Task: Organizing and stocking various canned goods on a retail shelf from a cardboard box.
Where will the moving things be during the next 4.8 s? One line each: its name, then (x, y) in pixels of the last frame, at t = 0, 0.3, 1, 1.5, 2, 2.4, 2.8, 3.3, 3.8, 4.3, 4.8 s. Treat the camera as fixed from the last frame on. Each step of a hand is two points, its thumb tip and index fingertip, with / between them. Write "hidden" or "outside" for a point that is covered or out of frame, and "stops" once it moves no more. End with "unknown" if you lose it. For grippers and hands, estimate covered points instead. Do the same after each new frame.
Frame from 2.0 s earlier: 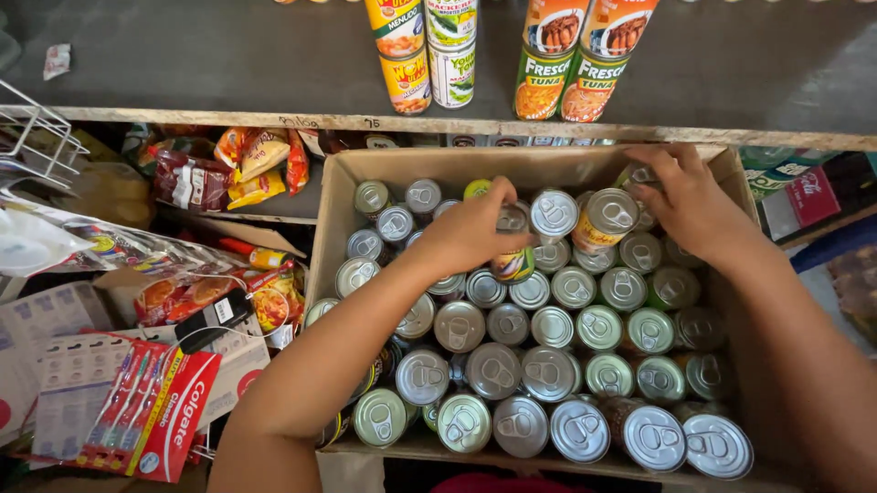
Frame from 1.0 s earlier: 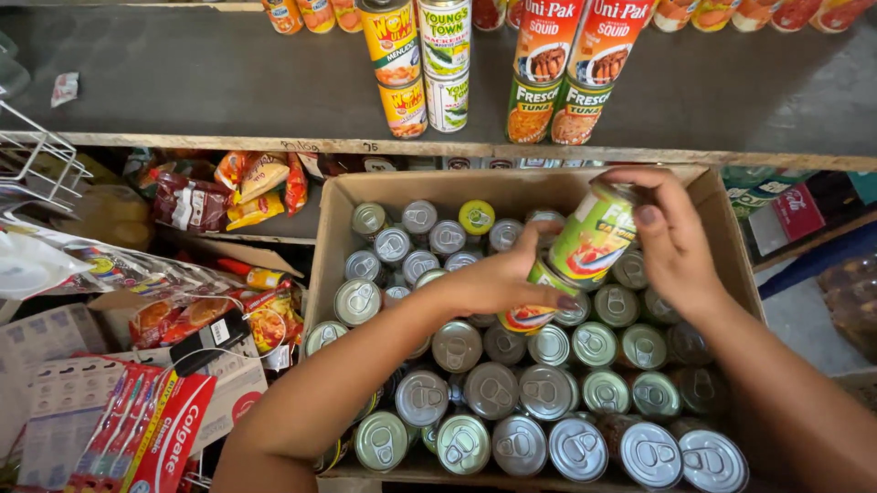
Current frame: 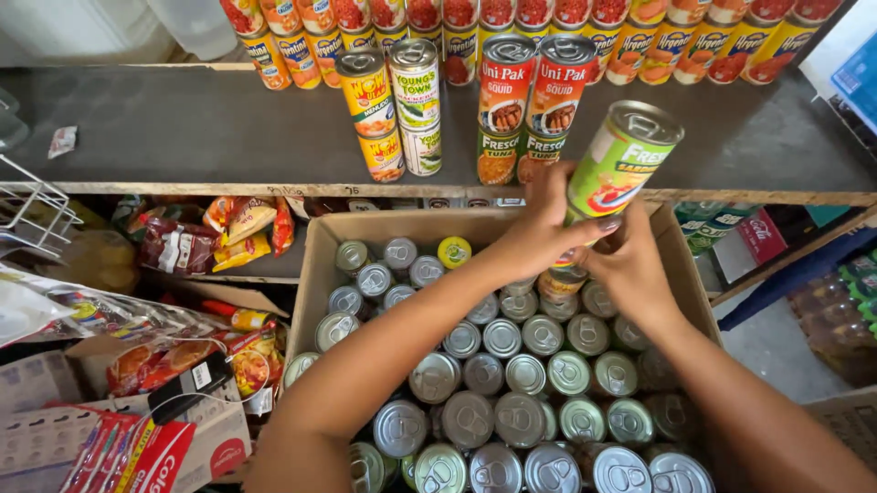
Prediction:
green Fresca sardines can: (575, 236) (609, 182) (581, 154) (570, 162) stops
green Fresca sardines can: (621, 162) (656, 115) (609, 94) (596, 107) stops
white Young's Town mackerel can: (519, 419) (519, 419) (519, 419) (519, 419) (519, 419) (513, 417) (509, 356) (551, 257) (555, 259) (545, 264) (546, 243)
white Young's Town mackerel can: (467, 419) (467, 419) (467, 419) (467, 419) (467, 419) (467, 419) (467, 419) (467, 419) (480, 424) (474, 392) (500, 322)
red-orange Family's sardines can: (433, 377) (433, 377) (433, 377) (433, 377) (433, 377) (433, 377) (433, 377) (436, 376) (437, 357) (438, 327) (438, 327)
blue-labeled can: hidden hidden hidden hidden (417, 329) (424, 319) (433, 321) hidden hidden hidden hidden
left hand: (607, 226)/(579, 163) (614, 209)/(586, 151) (526, 251)/(520, 204) (507, 291)/(503, 229) (478, 324)/(478, 270) (433, 337)/(450, 322) (449, 333)/(459, 323) (451, 378)/(457, 346) (467, 440)/(511, 378) (479, 402)/(507, 374) (500, 319)/(509, 275)
right hand: (566, 249)/(596, 187) (595, 192)/(636, 141) (574, 166)/(615, 123) (545, 289)/(533, 227) (532, 342)/(505, 301) (554, 452)/(490, 407) (530, 362)/(508, 331) (585, 233)/(571, 226) (588, 236)/(577, 226) (579, 234)/(561, 236) (591, 225)/(568, 213)

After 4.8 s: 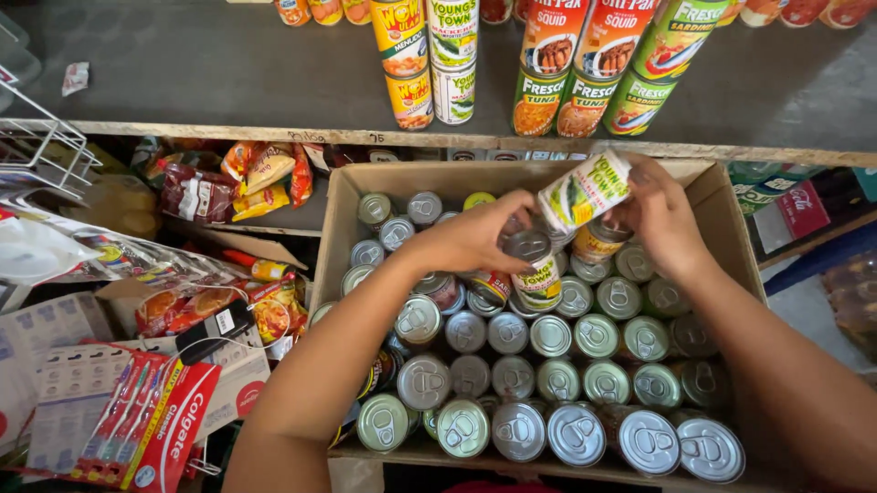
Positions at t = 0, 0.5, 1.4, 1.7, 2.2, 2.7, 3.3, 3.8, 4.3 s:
white Young's Town mackerel can: (585, 192) (610, 191) (575, 165) (577, 159) (584, 150) (541, 35) (491, 16) (485, 32) (481, 27)
white Young's Town mackerel can: (534, 271) (548, 264) (554, 241) (551, 233) (556, 222) (510, 129) (488, 89) (486, 100) (488, 101)
left hand: (529, 269)/(542, 225) (550, 248)/(550, 160) (550, 240)/(542, 137) (557, 228)/(542, 132) (562, 217)/(546, 137) (517, 146)/(492, 98) (496, 95)/(471, 52) (492, 102)/(460, 67) (493, 96)/(464, 70)
right hand: (636, 175)/(610, 161) (665, 164)/(641, 141) (554, 265)/(574, 171) (549, 254)/(564, 171) (548, 242)/(566, 164) (510, 155)/(545, 48) (509, 38)/outside (511, 59)/outside (503, 47)/outside

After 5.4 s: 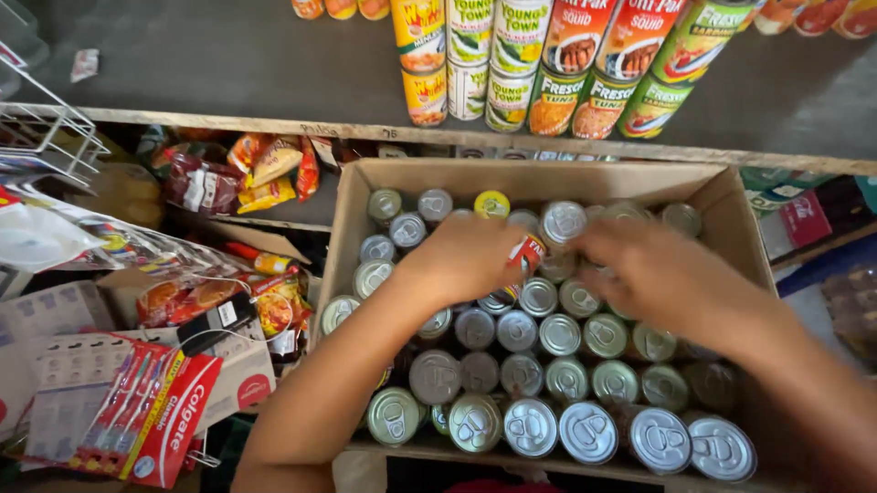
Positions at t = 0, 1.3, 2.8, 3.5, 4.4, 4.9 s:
red Young's Town sardines can: (529, 427) (538, 437) (482, 195) (490, 227) (488, 231) (495, 223)
red Young's Town sardines can: (656, 437) (656, 437) (615, 381) (624, 263) (625, 264) (620, 258)
white Young's Town can: (719, 446) (719, 446) (719, 446) (662, 442) (549, 292) (549, 292)
dark can with yellow label patch: (586, 430) (574, 255) (577, 232) stops
left hand: (529, 266)/(526, 231) (526, 479)/(553, 457) (509, 208)/(503, 172) (500, 228)/(497, 199) (455, 275)/(453, 224) (497, 250)/(477, 202)
right hand: (596, 292)/(569, 254) (585, 287)/(583, 242) (650, 414)/(585, 370) (638, 448)/(599, 396) (610, 271)/(616, 231) (623, 285)/(629, 226)

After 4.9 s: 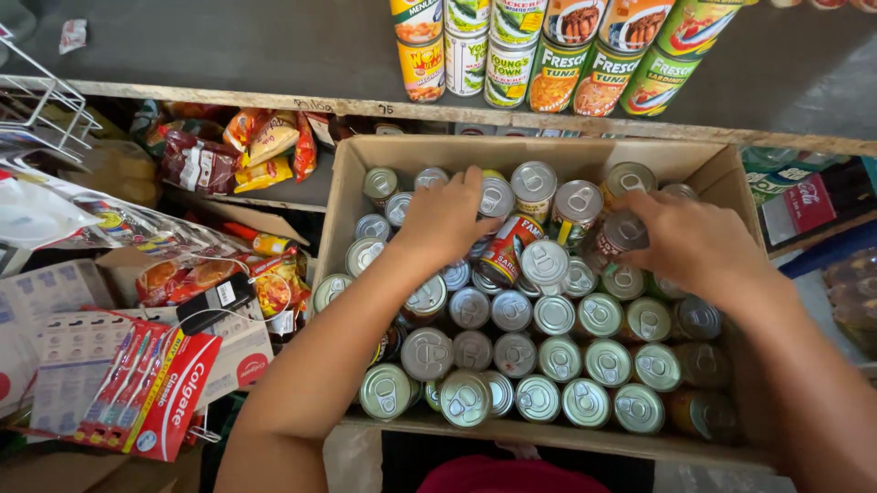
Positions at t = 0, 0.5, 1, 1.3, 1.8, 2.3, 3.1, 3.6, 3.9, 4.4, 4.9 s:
red Young's Town sardines can: (492, 203) (535, 191) (581, 267) (584, 300) (588, 281) (657, 202) (757, 78) (748, 91) stops
red Young's Town sardines can: (618, 237) (668, 178) (721, 178) (668, 218) (661, 202) (731, 100) (817, 6) (825, 11) stops
white Young's Town can: (544, 266) (544, 266) (544, 266) (544, 266) (544, 266) (544, 266) (544, 266) (544, 266) (550, 270) (578, 292) (521, 356)
red-orange Family's sardines can: (507, 249) (507, 249) (507, 249) (507, 249) (507, 249) (507, 249) (507, 249) (507, 249) (507, 249) (536, 239) (510, 259)
left hand: (494, 230)/(474, 182) (536, 203)/(524, 151) (582, 268)/(601, 216) (601, 289)/(616, 223) (597, 276)/(608, 213) (666, 197)/(659, 121) (764, 102)/(766, 49) (657, 204)/(675, 136) (530, 214)/(525, 192) (535, 265)/(520, 223) (529, 217)/(511, 157)
right hand: (621, 264)/(628, 204) (695, 190)/(743, 140) (786, 196)/(812, 124) (744, 225)/(744, 148) (689, 247)/(709, 121) (678, 221)/(712, 133) (749, 103)/(798, 41) (809, 85)/outside (556, 260)/(550, 211) (607, 226)/(604, 216) (559, 379)/(510, 333)

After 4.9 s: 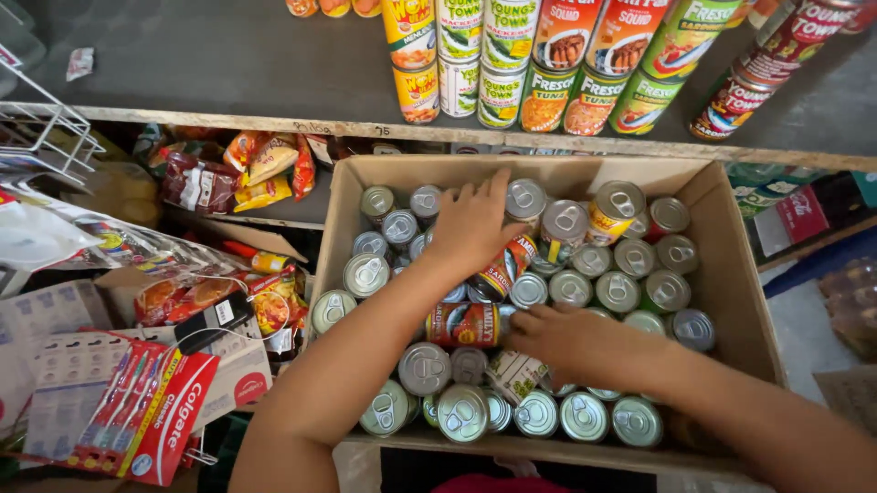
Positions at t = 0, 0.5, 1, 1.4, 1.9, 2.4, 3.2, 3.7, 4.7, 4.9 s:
white Young's Town can: (519, 370) (601, 246) (646, 196) (606, 211) (606, 214) (605, 214) (593, 226) (569, 253) (535, 255) (529, 256)
white Young's Town can: (523, 203) (531, 201) (577, 260) (565, 273) (560, 274) (561, 281) (570, 288) (551, 287) (550, 297) (546, 295)
left hand: (524, 232)/(504, 173) (536, 223)/(532, 168) (596, 283)/(573, 177) (591, 276)/(559, 171) (588, 279)/(558, 172) (588, 283)/(559, 175) (592, 292)/(572, 189) (552, 312)/(569, 206) (553, 284)/(575, 215) (552, 288)/(570, 226)
right hand: (558, 393)/(508, 347) (598, 306)/(574, 243) (636, 240)/(636, 167) (611, 235)/(608, 183) (607, 247)/(607, 188) (597, 255)/(602, 193) (585, 263)/(597, 189) (561, 298)/(567, 224) (630, 177)/(637, 121) (631, 45)/outside

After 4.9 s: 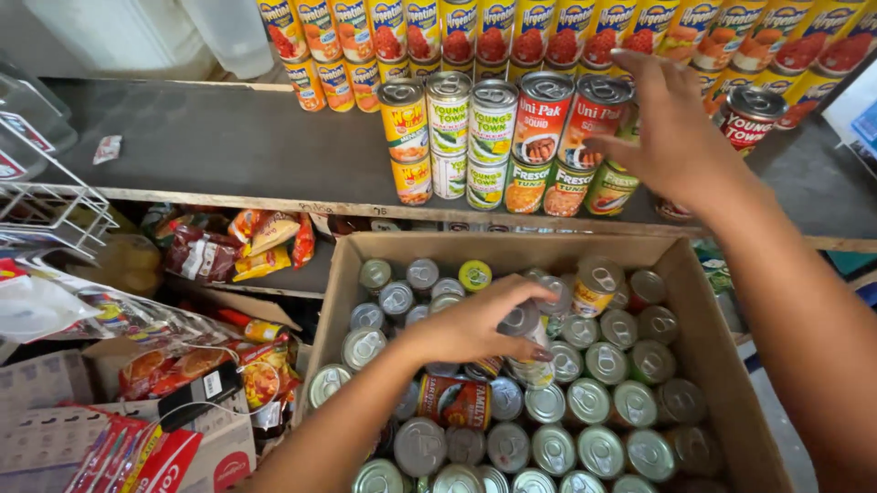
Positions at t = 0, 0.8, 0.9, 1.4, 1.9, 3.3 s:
white Young's Town can: (521, 326) (543, 340) (541, 338) (453, 372) stops
orange Uni-Pak squid can: (595, 123) (571, 63) (566, 83) (637, 121) (685, 105) (465, 188)
orange Uni-Pak squid can: (541, 120) (541, 120) (541, 120) (541, 120) (571, 110) (447, 256)
left hand: (540, 361)/(555, 299) (545, 386)/(567, 302) (543, 393)/(566, 299) (563, 159)/(555, 105) (574, 143)/(588, 93) (466, 247)/(420, 175)
right hand: (595, 144)/(625, 61) (568, 81)/(601, 45) (563, 103)/(595, 67) (624, 126)/(683, 92) (684, 123)/(769, 88) (509, 180)/(512, 130)

